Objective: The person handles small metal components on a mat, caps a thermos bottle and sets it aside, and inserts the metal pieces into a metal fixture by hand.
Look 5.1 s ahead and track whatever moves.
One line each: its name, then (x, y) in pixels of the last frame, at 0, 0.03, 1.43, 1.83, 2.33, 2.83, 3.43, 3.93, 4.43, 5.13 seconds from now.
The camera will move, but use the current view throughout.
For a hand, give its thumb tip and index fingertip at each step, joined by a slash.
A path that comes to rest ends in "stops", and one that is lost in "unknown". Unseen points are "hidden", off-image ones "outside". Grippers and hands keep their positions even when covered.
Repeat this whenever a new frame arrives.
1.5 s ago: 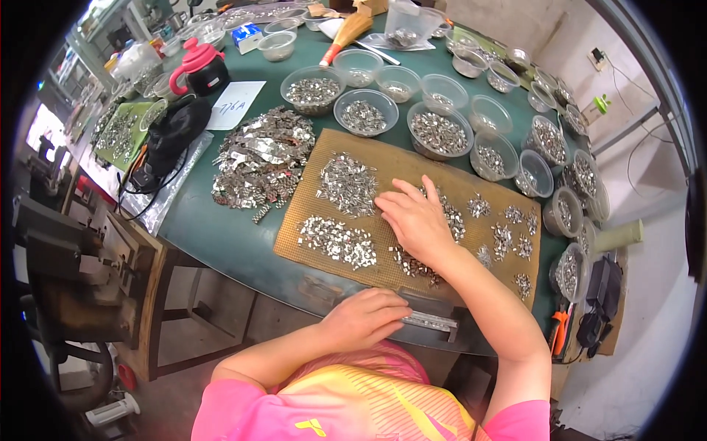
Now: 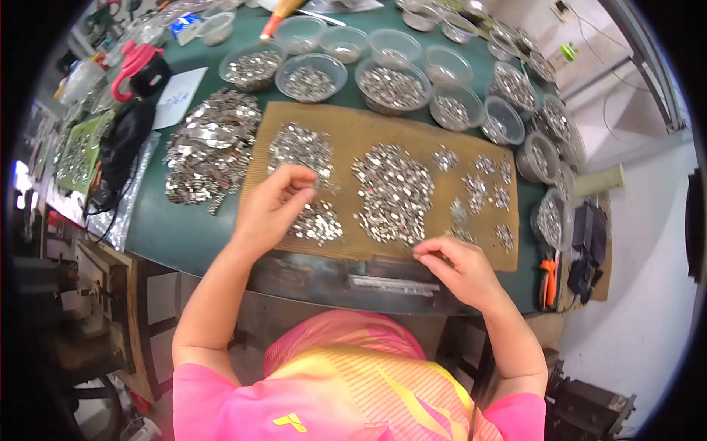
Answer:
small silver metal link: (415, 255) (415, 257) (416, 279) hidden hidden hidden hidden hidden hidden hidden
small thin metal piece: (315, 183) (318, 184) (358, 251) (360, 253) hidden hidden hidden hidden hidden hidden
left hand: (312, 193)/(313, 181) (313, 195)/(315, 183) (350, 251)/(352, 244) (353, 259)/(354, 248) (373, 267)/(388, 245) (337, 184)/(335, 180) (326, 180)/(323, 176) (319, 195)/(316, 186) (319, 195)/(316, 194) (316, 183)/(313, 175)
right hand: (422, 260)/(420, 250) (422, 263)/(421, 253) (419, 289)/(420, 275) (412, 286)/(413, 277) (385, 266)/(388, 259) (419, 281)/(420, 277) (406, 284)/(407, 280) (404, 296)/(399, 287) (341, 197)/(348, 189) (397, 287)/(398, 280)

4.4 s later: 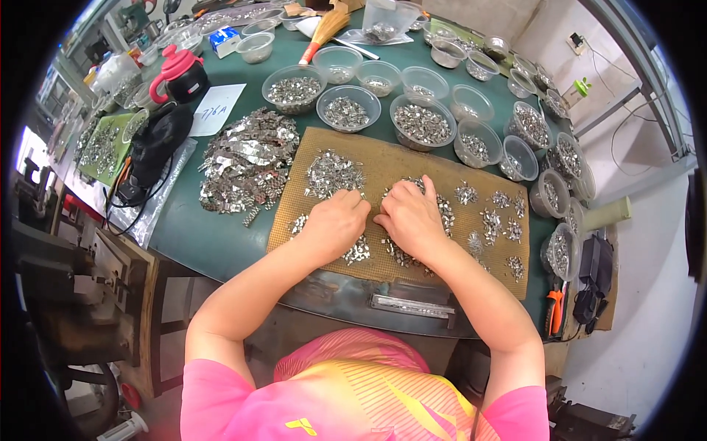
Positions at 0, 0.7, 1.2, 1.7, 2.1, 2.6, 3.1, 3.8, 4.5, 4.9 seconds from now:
small thin metal piece: hidden (364, 201) (372, 236) (396, 271) (422, 295) (421, 297) hidden hidden hidden hidden
small silver metal link: hidden hidden hidden hidden hidden hidden hidden (379, 212) (419, 301) (415, 302)
left hand: (362, 218)/(360, 216) (360, 206)/(359, 199) (365, 238)/(367, 231) (392, 274)/(399, 261) (415, 297)/(419, 291) (414, 301)/(419, 295) (400, 317)/(412, 309) (408, 314)/(416, 301) (407, 310)/(414, 293) (407, 310)/(414, 295)
right hand: (380, 220)/(386, 214) (424, 301)/(425, 295) (424, 302)/(426, 298) (430, 312)/(427, 298) (440, 307)/(436, 297) (441, 303)/(436, 293) (423, 285)/(417, 274) (385, 219)/(387, 214) (422, 304)/(425, 299) (421, 306)/(423, 302)

